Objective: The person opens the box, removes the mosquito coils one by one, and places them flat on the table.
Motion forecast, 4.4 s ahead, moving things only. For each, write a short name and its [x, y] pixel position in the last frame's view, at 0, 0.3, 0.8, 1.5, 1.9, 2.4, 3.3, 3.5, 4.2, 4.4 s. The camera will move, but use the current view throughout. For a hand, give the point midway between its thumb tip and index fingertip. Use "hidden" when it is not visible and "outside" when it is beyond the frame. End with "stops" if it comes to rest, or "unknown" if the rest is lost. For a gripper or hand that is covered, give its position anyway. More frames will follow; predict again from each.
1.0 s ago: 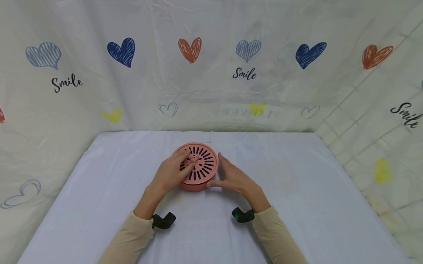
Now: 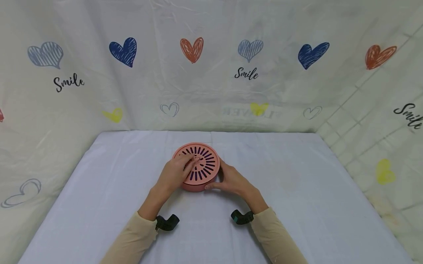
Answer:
pink slotted round lid: [197, 164] [197, 164] [197, 164] [196, 163] [192, 160] [183, 155] [165, 149] [162, 150] [154, 151] [152, 153]
left hand: [201, 160] [201, 160] [200, 159] [198, 157] [194, 154] [185, 150] [166, 144] [163, 144] [154, 147] [152, 148]

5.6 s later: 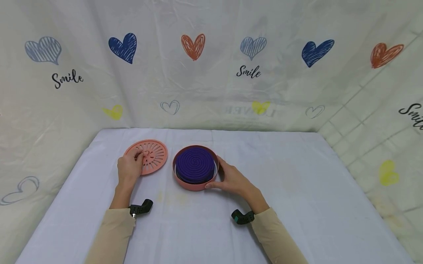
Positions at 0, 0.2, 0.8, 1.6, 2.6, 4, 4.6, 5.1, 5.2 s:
left hand: [147, 152] [147, 153] [148, 153] [146, 151] [156, 144] [179, 159] stops

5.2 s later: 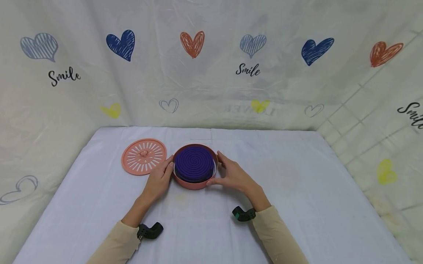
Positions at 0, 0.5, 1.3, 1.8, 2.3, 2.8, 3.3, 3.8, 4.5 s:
right hand: [218, 166] [219, 157] [213, 154] [210, 155] stops

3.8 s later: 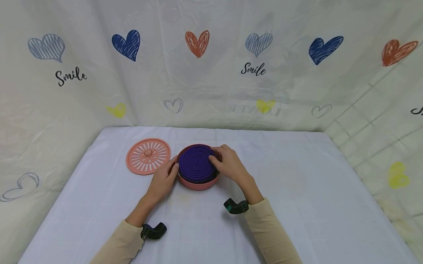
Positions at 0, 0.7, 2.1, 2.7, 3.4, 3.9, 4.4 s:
purple mosquito coil: [198, 163] [198, 162] [198, 163] [199, 158] [202, 151] [207, 142] [213, 135]
right hand: [216, 154] [215, 152] [214, 158] [216, 155] [219, 148] [224, 140] [230, 134]

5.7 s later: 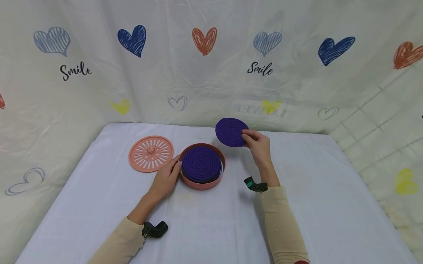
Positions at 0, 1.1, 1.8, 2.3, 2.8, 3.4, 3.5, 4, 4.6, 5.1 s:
purple mosquito coil: [233, 132] [236, 137] [239, 141] stops
right hand: [248, 133] [251, 138] [254, 141] [254, 142] [257, 142] [262, 143] [263, 143] [263, 139] [261, 136] [256, 135]

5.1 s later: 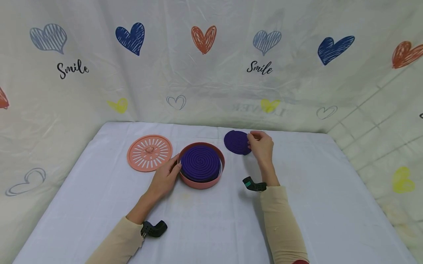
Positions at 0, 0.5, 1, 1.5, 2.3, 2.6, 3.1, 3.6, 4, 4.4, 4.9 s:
right hand: [255, 134] [248, 133] [240, 134] [232, 136] [222, 143] [220, 146] [218, 149] [217, 149] [217, 149] [218, 150] [218, 153]

